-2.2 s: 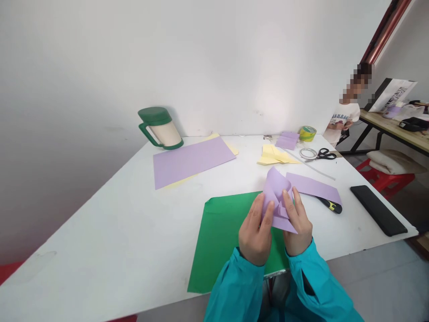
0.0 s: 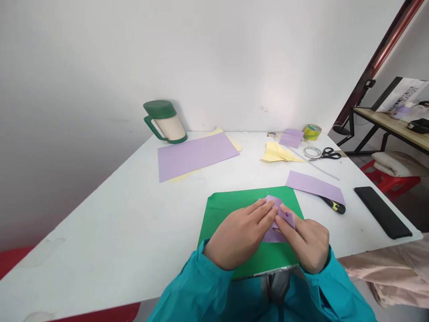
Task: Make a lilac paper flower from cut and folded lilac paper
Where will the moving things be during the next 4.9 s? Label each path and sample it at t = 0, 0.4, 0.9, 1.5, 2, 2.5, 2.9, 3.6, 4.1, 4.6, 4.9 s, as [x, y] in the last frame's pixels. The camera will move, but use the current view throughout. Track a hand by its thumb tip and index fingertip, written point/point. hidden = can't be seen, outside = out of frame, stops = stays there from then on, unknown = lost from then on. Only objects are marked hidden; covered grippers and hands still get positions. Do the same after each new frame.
folded lilac paper triangle: [278, 217] [278, 215] [277, 213] [276, 207] [269, 198] [273, 199] [273, 198] [270, 195] [264, 198] [272, 200] [274, 196]
left hand: [269, 223]/[281, 210] [268, 220]/[277, 210] [269, 221]/[284, 209] [261, 231]/[267, 235] [272, 220]/[271, 232] [253, 208]/[266, 202] [248, 206]/[263, 200] [270, 219]/[272, 224] [266, 224]/[269, 227] [259, 214]/[260, 212] [261, 212]/[260, 204]
right hand: [283, 224]/[275, 218] [290, 226]/[279, 219] [290, 226]/[280, 216] [292, 225]/[283, 214] [281, 234]/[272, 223] [279, 237]/[270, 235] [279, 237]/[269, 231] [281, 236]/[271, 236] [268, 238]/[263, 224] [281, 237]/[279, 233] [279, 223]/[273, 224]

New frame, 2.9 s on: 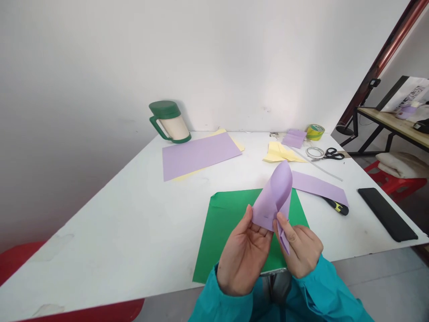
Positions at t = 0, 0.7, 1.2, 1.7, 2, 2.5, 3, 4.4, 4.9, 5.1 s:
folded lilac paper triangle: [276, 198] [273, 195] [267, 198] [275, 200] [277, 196] [279, 197] [298, 213] hidden hidden [297, 227]
left hand: [251, 206]/[265, 200] [273, 219]/[275, 223] [268, 223]/[271, 227] [262, 214]/[262, 211] [263, 212]/[263, 203] [263, 213]/[264, 210] [272, 233]/[273, 227] unknown
right hand: [282, 237]/[272, 230] [283, 236]/[274, 236] [271, 238]/[266, 223] [283, 237]/[282, 233] [282, 223]/[276, 224] [280, 212]/[274, 224] [290, 224]/[291, 234] unknown

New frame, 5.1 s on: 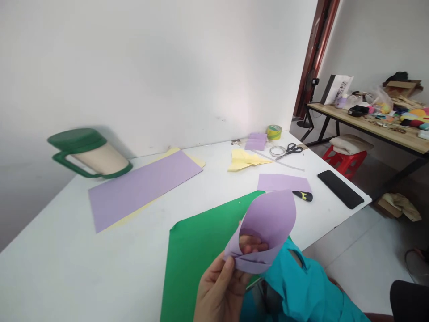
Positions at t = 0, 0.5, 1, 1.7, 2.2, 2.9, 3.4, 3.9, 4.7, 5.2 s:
folded lilac paper triangle: [263, 231] [249, 202] [233, 155] [223, 144] [221, 146] [224, 142] [228, 143] [229, 145] [231, 147] [234, 147]
left hand: [238, 257]/[238, 243] [218, 225]/[218, 213] [211, 165]/[215, 159] [205, 153]/[211, 147] [202, 156]/[209, 148] [207, 152]/[212, 152] [211, 149]/[218, 152] [217, 153]/[215, 152] [222, 157]/[223, 162] [221, 158]/[224, 163]

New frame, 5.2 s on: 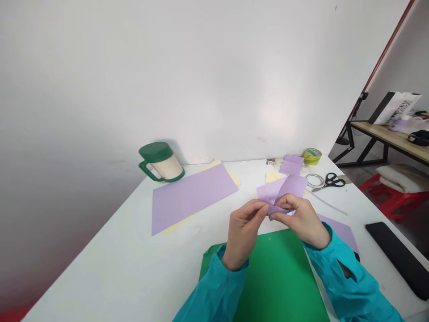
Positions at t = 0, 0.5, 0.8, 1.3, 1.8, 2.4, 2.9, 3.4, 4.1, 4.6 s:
folded lilac paper triangle: [282, 192] [282, 193] [283, 193] [282, 196] [280, 196] [277, 200] [282, 200] [280, 206] stops
left hand: [269, 207]/[271, 213] [272, 208]/[273, 211] [272, 208]/[273, 208] [273, 209]/[271, 204] [271, 209]/[269, 204] [269, 206]/[266, 195] [272, 212]/[270, 194] [273, 214]/[267, 186] [276, 216]/[268, 188] [274, 216]/[264, 189]
right hand: [268, 216]/[275, 211] [270, 216]/[275, 213] [269, 215]/[269, 210] [271, 213]/[272, 216] [274, 206]/[271, 221] [274, 208]/[278, 216] [271, 216]/[276, 221] [268, 226]/[282, 220] [268, 222]/[285, 213] [268, 225]/[283, 214]

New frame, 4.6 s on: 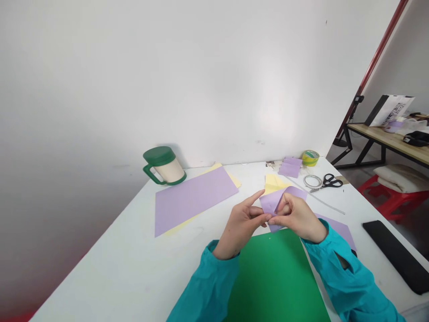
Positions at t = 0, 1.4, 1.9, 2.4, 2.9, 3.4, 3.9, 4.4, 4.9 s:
folded lilac paper triangle: [277, 204] [278, 199] [277, 204] [276, 202] [275, 208] [278, 202] [276, 200] [278, 203] [265, 223]
left hand: [273, 214]/[263, 190] [272, 206]/[266, 195] [267, 202]/[255, 187] [264, 201]/[255, 195] [262, 202]/[263, 218] [277, 210]/[276, 220] [278, 208]/[272, 219] [274, 211]/[270, 221] [269, 236]/[262, 239]
right hand: [267, 222]/[281, 212] [267, 214]/[278, 213] [266, 221]/[276, 227] [277, 212]/[283, 214] [275, 224]/[282, 225] [269, 220]/[278, 223] [272, 213]/[277, 207] [279, 211]/[283, 199] [313, 187]/[315, 183]

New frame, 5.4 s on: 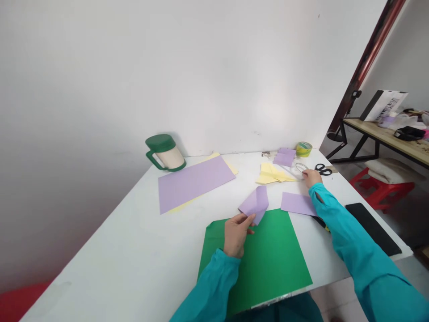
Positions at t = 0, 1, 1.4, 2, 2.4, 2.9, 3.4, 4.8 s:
thin white tape roll: [301, 169] [274, 212] [276, 217] [271, 212] [273, 213] [275, 214] [276, 214] [268, 207]
left hand: [257, 214]/[254, 218] [252, 213]/[251, 217] [254, 214]/[250, 217] [272, 220]/[270, 222] [277, 229]/[275, 234] [275, 233]/[275, 230] [278, 232]/[277, 225] [268, 226]/[268, 216]
right hand: [299, 173]/[300, 170] [279, 216]/[277, 212] [280, 221]/[278, 217] [276, 232]/[271, 230] [277, 230]/[271, 231] [279, 229]/[271, 227] [280, 228]/[271, 226] [271, 221]/[263, 220]

